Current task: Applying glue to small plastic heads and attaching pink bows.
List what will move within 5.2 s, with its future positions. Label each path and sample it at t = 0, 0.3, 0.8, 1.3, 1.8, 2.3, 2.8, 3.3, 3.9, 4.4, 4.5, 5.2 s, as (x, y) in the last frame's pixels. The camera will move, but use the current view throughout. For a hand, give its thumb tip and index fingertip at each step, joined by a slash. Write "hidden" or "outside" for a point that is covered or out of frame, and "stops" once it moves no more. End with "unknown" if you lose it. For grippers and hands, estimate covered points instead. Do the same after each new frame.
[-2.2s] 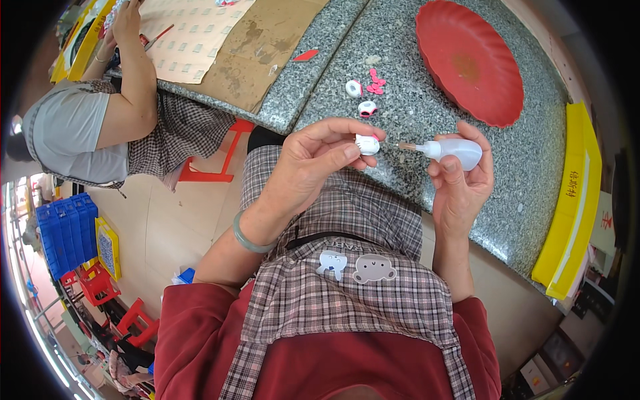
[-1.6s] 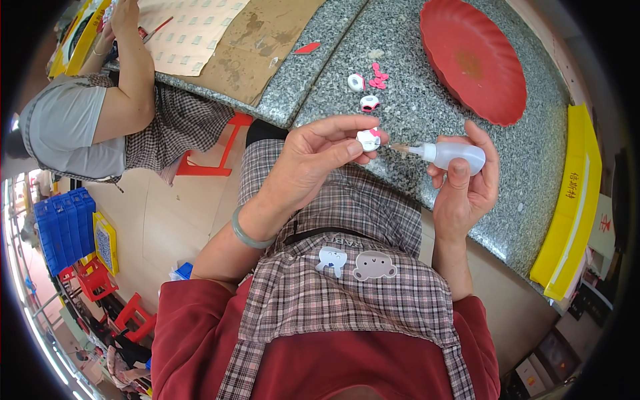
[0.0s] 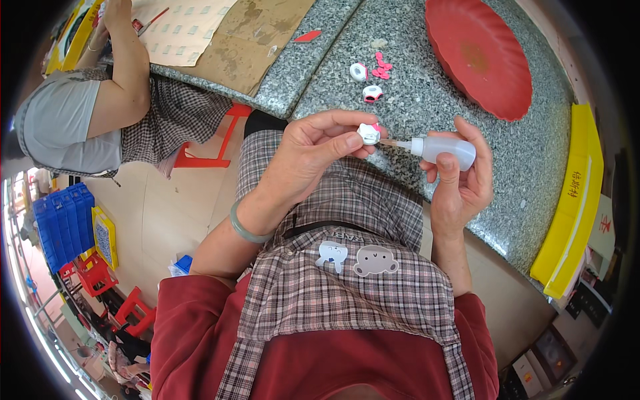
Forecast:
translucent glue bottle: (446, 151) (447, 152) (450, 154) (452, 155) (447, 155) (447, 147) (423, 97) (409, 87) (414, 90) (409, 89) (413, 91) (419, 100)
white plastic cat head: (369, 134) (369, 134) (367, 136) (363, 136) (362, 134) (359, 133) (345, 133) stops
tiny pink sunglasses: (381, 73) (381, 73) (381, 73) (381, 73) (381, 73) (381, 73) (381, 73) (384, 83) (388, 86) (387, 85) (388, 86) (395, 95)
left hand: (358, 134)/(372, 116) (356, 134)/(373, 117) (351, 132)/(372, 119) (349, 130)/(370, 121) (347, 131)/(369, 119) (344, 129)/(366, 118) (333, 129)/(351, 117) unknown
right hand: (444, 149)/(459, 119) (446, 151)/(463, 121) (454, 155)/(465, 122) (451, 155)/(467, 124) (447, 155)/(462, 123) (441, 143)/(457, 120) (404, 99)/(409, 88) (396, 90)/(399, 77) (397, 96)/(403, 82) (398, 91)/(404, 81) (401, 94)/(405, 84) (410, 103)/(412, 90)

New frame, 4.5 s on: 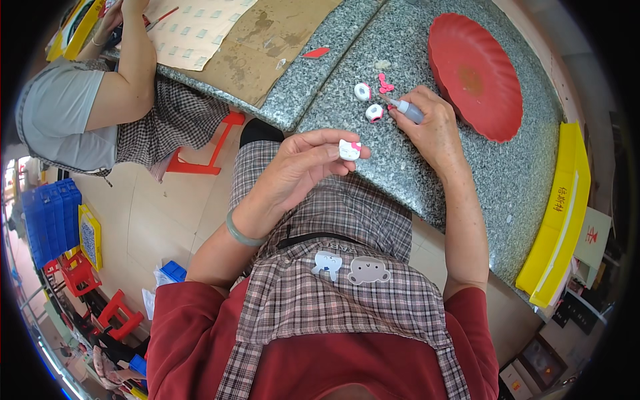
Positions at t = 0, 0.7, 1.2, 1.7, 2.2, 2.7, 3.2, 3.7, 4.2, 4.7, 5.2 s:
translucent glue bottle: (411, 112) (416, 121) (421, 127) (425, 147) (423, 174) (434, 178) (417, 184) (409, 186) (401, 191) (399, 189) (406, 189)
white plastic cat head: (349, 149) (350, 148) (350, 151) (351, 153) (341, 144) (373, 169) (376, 175) (373, 178) (373, 178) (370, 176) (376, 180)
tiny pink sunglasses: (390, 107) (396, 116) (401, 122) (405, 139) (401, 160) (409, 178) (383, 185) stops
right hand: (399, 114)/(404, 105) (408, 123)/(410, 111) (407, 130)/(417, 122) (412, 146)/(419, 139) (411, 171)/(411, 160) (417, 171)/(416, 167) (391, 184)/(393, 179) (384, 183)/(390, 184) (380, 184)/(392, 179) (376, 181)/(392, 168) (385, 183)/(386, 170)

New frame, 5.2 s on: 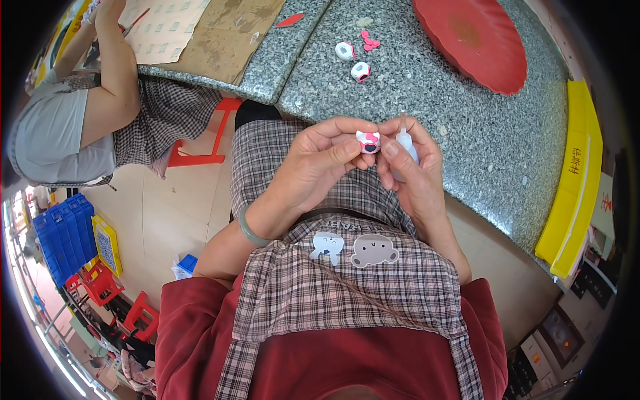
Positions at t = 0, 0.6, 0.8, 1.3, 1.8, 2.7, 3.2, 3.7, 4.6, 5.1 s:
translucent glue bottle: (405, 150) (406, 153) (410, 146) (422, 136) (427, 132) (426, 137) (422, 131) (424, 138) (448, 132) (455, 144)
white plastic cat head: (368, 142) (370, 139) (372, 141) (348, 113) (332, 69) (327, 58) stops
tiny pink sunglasses: (369, 148) (373, 148) (374, 148) (354, 118) hidden hidden hidden hidden hidden hidden
left hand: (355, 143)/(373, 128) (365, 145)/(375, 126) (362, 143)/(376, 125) (343, 117)/(354, 99) (329, 75)/(333, 60) outside outside outside (345, 114)/(360, 92) (352, 128)/(365, 109)
right hand: (381, 145)/(381, 132) (378, 140)/(382, 135) (389, 132)/(388, 133) (416, 115)/(399, 108) (417, 116)/(405, 111) (408, 124)/(401, 120) (400, 122)/(394, 116) (400, 130)/(400, 118) (446, 129)/(449, 106) (460, 145)/(469, 107)

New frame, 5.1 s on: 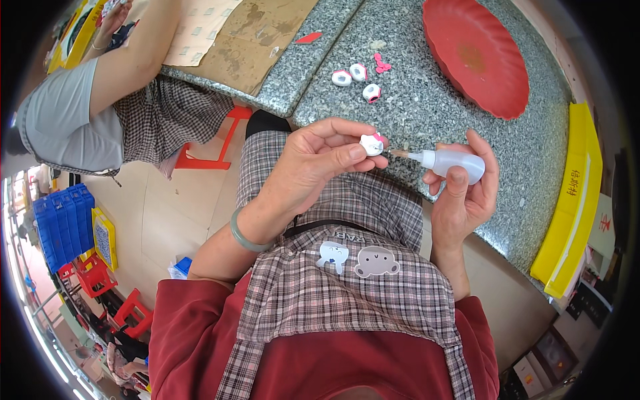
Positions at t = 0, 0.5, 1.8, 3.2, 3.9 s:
translucent glue bottle: (455, 165) (446, 165) (441, 164) (445, 166) (446, 154)
white plastic cat head: (373, 144) hidden (368, 148) (363, 146) (360, 143)
right hand: (460, 166)/(471, 131) (450, 166)/(461, 134) (443, 164)/(454, 133) (449, 165)/(459, 135) (440, 150)/(451, 129)

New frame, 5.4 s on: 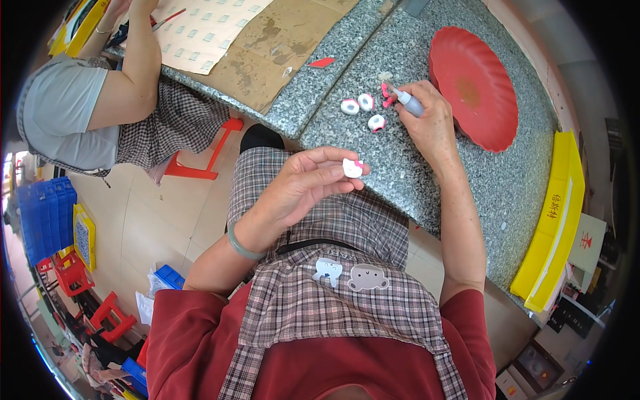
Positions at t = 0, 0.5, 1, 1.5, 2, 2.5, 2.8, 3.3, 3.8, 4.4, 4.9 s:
translucent glue bottle: (411, 104) (403, 107) (435, 137) (436, 158) (431, 167) (411, 179) (409, 180) (406, 184) (400, 185) (402, 184) (403, 208)
white plastic cat head: hidden (351, 167) (358, 169) (365, 170) (367, 172) (370, 177) (372, 183) (371, 184) (368, 183) (372, 188) (382, 200)
tiny pink sunglasses: (389, 101) (401, 116) (415, 133) (415, 149) (409, 164) (377, 189) (374, 190) hidden hidden (373, 194) (377, 196)
right hand: (399, 105)/(402, 94) (392, 106)/(394, 99) (419, 126)/(413, 128) (414, 153)/(412, 141) (409, 164)/(409, 156) (383, 187)/(389, 177) (381, 188)/(390, 178) (376, 189)/(388, 180) (370, 186)/(376, 177) (379, 190)/(379, 177) (374, 202)/(384, 187)

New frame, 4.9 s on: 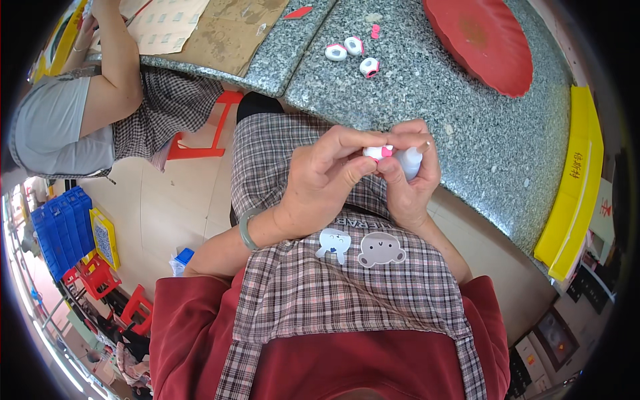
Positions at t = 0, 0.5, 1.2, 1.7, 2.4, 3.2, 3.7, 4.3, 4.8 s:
translucent glue bottle: (410, 162) (414, 152) (422, 86) (440, 95) (437, 94) (468, 117) (468, 134) (462, 140) (458, 139)
white plastic cat head: (378, 152) (372, 140) (391, 68) (388, 63) stops
tiny pink sunglasses: (373, 148) (379, 149) (390, 71) hidden hidden (382, 64) stops
white plastic cat head: hidden hidden hidden hidden outside (376, 107) (370, 110) (373, 117) hidden
left hand: (373, 159)/(378, 137) (365, 146)/(365, 115) (285, 23)/(291, 8) outside outside (367, 120)/(379, 84) (359, 117)/(373, 91) (362, 120)/(371, 102) unknown
right hand: (376, 157)/(386, 139) (381, 147)/(389, 130) (399, 81)/(406, 66) (418, 82)/(422, 70) (418, 82)/(426, 70) (462, 116)/(475, 93) (472, 133)/(479, 104) (463, 144)/(476, 111) (459, 140)/(471, 110)

